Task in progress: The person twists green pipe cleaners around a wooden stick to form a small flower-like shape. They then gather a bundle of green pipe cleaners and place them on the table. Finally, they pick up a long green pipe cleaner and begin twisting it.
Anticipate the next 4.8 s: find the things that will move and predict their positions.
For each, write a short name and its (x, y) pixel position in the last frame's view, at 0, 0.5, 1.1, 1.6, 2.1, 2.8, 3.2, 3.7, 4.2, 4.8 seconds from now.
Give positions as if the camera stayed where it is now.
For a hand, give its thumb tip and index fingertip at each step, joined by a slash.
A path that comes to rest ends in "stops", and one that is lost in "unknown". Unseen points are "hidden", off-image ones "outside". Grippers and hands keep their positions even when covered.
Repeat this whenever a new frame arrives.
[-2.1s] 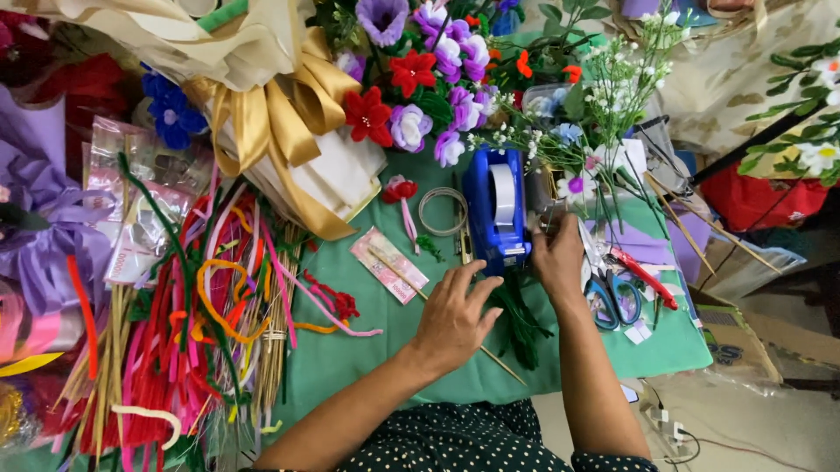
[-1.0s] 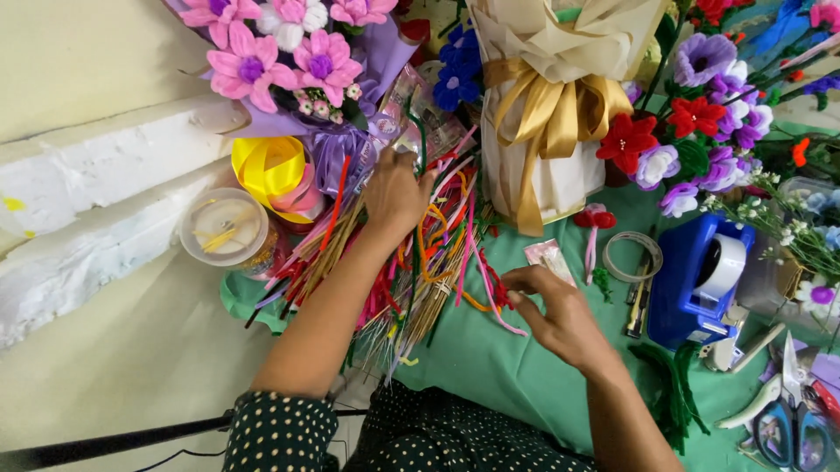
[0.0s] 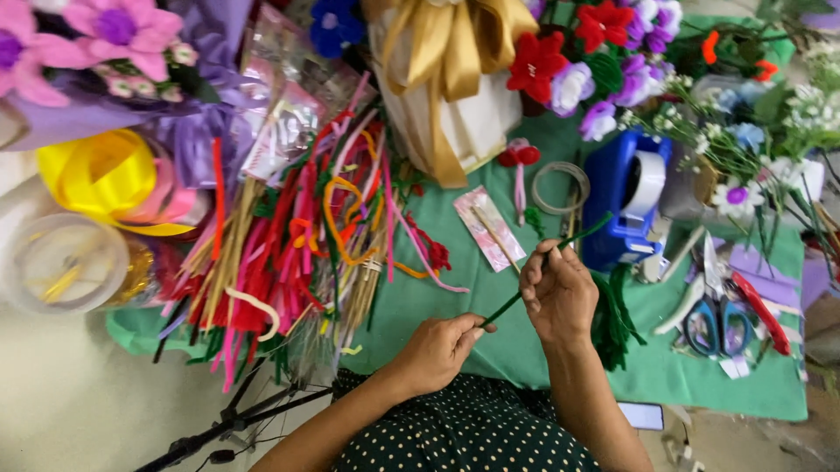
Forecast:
green pipe cleaner with bent tip: (542, 269) (548, 295) (495, 270) (465, 267) stops
long green pipe cleaner: (331, 256) (331, 256) (331, 256) (331, 256) (321, 239) (283, 131) (471, 268) (475, 266) (439, 302) (439, 302)
left hand: (480, 332)/(495, 331) (497, 352)/(511, 354) (483, 345)/(469, 312) (327, 201)/(319, 207) (311, 193)/(312, 187) (317, 194)/(310, 201) (458, 307)/(452, 288) (457, 318)/(446, 285) (351, 250)/(344, 252) (325, 250)/(327, 256)
right hand: (554, 250)/(542, 249) (573, 249)/(563, 250) (504, 203)/(506, 191) (498, 196)/(509, 177) (340, 172)/(321, 147) (339, 98)/(314, 89) (514, 209)/(505, 194) (501, 210)/(488, 199) (505, 214)/(493, 183) (346, 241)/(316, 219)

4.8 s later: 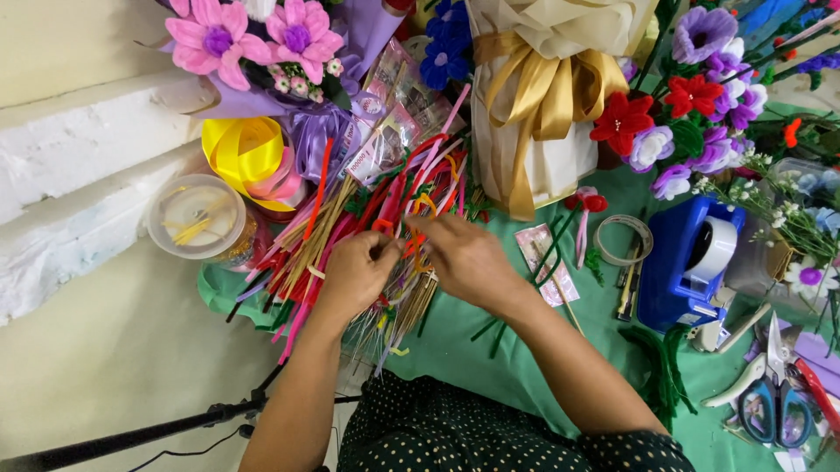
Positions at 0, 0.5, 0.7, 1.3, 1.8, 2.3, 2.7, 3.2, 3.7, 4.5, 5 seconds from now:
green pipe cleaner: (400, 243) (465, 207) (557, 232) (579, 290) (571, 268) (571, 268) (571, 268) (571, 268) (571, 268) (571, 268) hidden
dark green pipe cleaner: hidden hidden hidden hidden hidden hidden (488, 258) (468, 263) (478, 284) (559, 241) (563, 278)
left hand: (404, 251)/(402, 257) (412, 235)/(393, 203) (460, 253)/(441, 215) (489, 305)/(482, 285) (420, 251)/(418, 227) (453, 280)/(445, 236) (425, 268)/(423, 227) (423, 263)/(445, 227) (421, 262)/(432, 253) (428, 278)/(438, 253) (419, 273)/(434, 249)
right hand: (427, 246)/(406, 221) (485, 206)/(465, 206) (554, 227)/(522, 227) (553, 279)/(545, 290) (477, 251)/(473, 238) (468, 243)/(466, 235) (478, 255)/(466, 250) (452, 259)/(447, 250) (479, 271)/(470, 260) (542, 242)/(536, 239) (566, 279)/(556, 284)

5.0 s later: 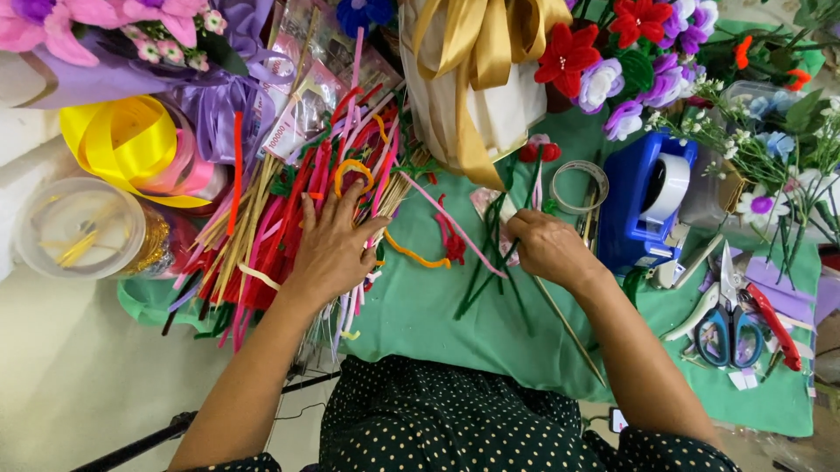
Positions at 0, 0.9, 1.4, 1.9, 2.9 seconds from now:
dark green pipe cleaner: (503, 256) (503, 299) stops
light pink pipe cleaner: (451, 226) (447, 196) (441, 198) (389, 168) hidden
red twisted pipe cleaner piece: (451, 240) (451, 240) (451, 240) (451, 240) (429, 237)
left hand: (369, 251)/(382, 223) (374, 254)/(386, 224) (458, 228)/(465, 198) (393, 194)/(403, 177) (380, 253)/(384, 217)
right hand: (524, 236)/(514, 242) (495, 228)/(500, 234) (483, 233)/(490, 233) (496, 247)/(495, 243) (436, 259)/(445, 255)

